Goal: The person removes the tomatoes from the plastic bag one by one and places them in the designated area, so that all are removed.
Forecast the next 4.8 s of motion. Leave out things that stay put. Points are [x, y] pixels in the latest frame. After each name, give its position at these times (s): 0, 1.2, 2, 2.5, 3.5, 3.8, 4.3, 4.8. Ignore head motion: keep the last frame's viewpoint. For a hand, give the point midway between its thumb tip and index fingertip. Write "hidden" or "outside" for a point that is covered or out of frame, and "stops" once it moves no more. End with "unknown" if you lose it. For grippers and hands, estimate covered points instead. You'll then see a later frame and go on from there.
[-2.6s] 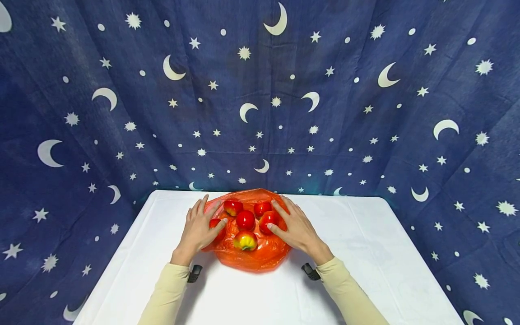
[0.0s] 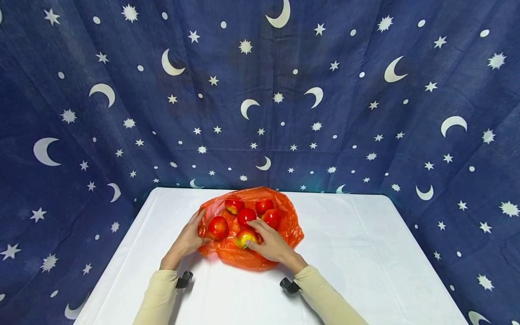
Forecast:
yellow-red tomato with green stem: [246, 239] [244, 240] [245, 240] [246, 238] [256, 229] [261, 227] [269, 222] [281, 217]
right hand: [247, 234] [243, 242] [244, 239] [245, 238] [255, 230] [260, 227] [269, 221] [282, 215]

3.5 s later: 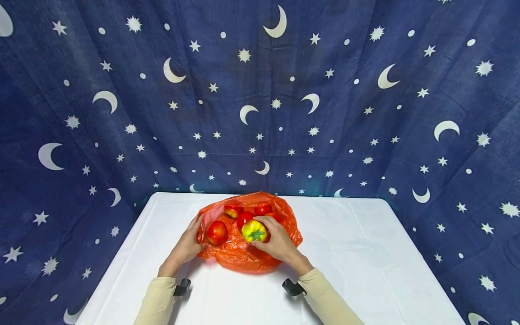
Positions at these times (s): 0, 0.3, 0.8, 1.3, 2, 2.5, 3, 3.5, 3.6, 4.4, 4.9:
yellow-red tomato with green stem: [255, 232] [259, 230] [268, 224] [279, 219] [298, 213] [307, 209] stops
right hand: [254, 232] [258, 230] [268, 224] [280, 218] [300, 212] [309, 208] stops

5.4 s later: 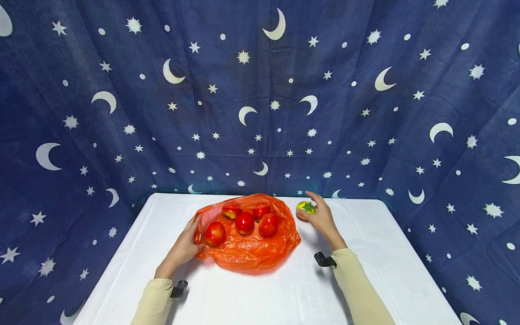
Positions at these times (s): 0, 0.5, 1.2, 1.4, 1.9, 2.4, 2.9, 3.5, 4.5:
right hand: [304, 202] [295, 202] [275, 212] [266, 217] [245, 226] [230, 228] [220, 229] stops

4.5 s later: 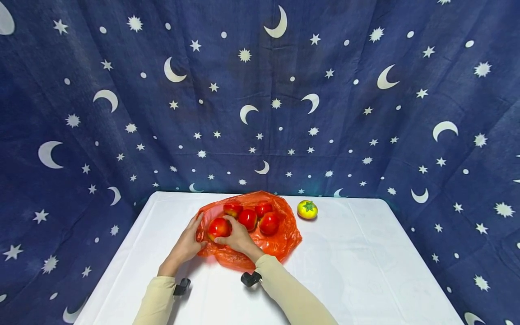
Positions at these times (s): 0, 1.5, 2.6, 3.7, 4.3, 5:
red tomato with yellow top: [219, 229] [224, 221] [247, 218] [266, 216] [273, 217] [287, 214]
right hand: [219, 229] [225, 222] [247, 218] [268, 217] [276, 217] [289, 213]

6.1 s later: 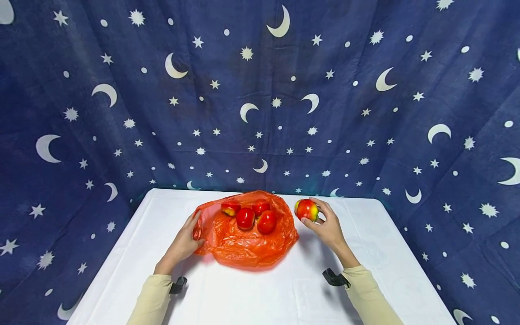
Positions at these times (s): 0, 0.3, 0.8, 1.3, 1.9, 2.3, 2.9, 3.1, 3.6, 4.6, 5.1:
red tomato with yellow top: [306, 211] [313, 211] [322, 213] stops
right hand: [308, 209] [314, 209] [324, 212] [328, 211] [329, 209] [329, 210] [328, 209] [328, 210] [327, 211] [325, 208] [322, 205]

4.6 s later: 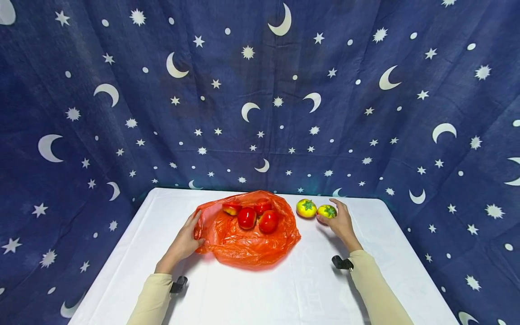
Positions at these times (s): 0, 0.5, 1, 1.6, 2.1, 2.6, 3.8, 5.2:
right hand: [327, 208] [324, 205] [317, 204] [303, 212] [289, 219] [274, 218] [267, 217] [267, 218]

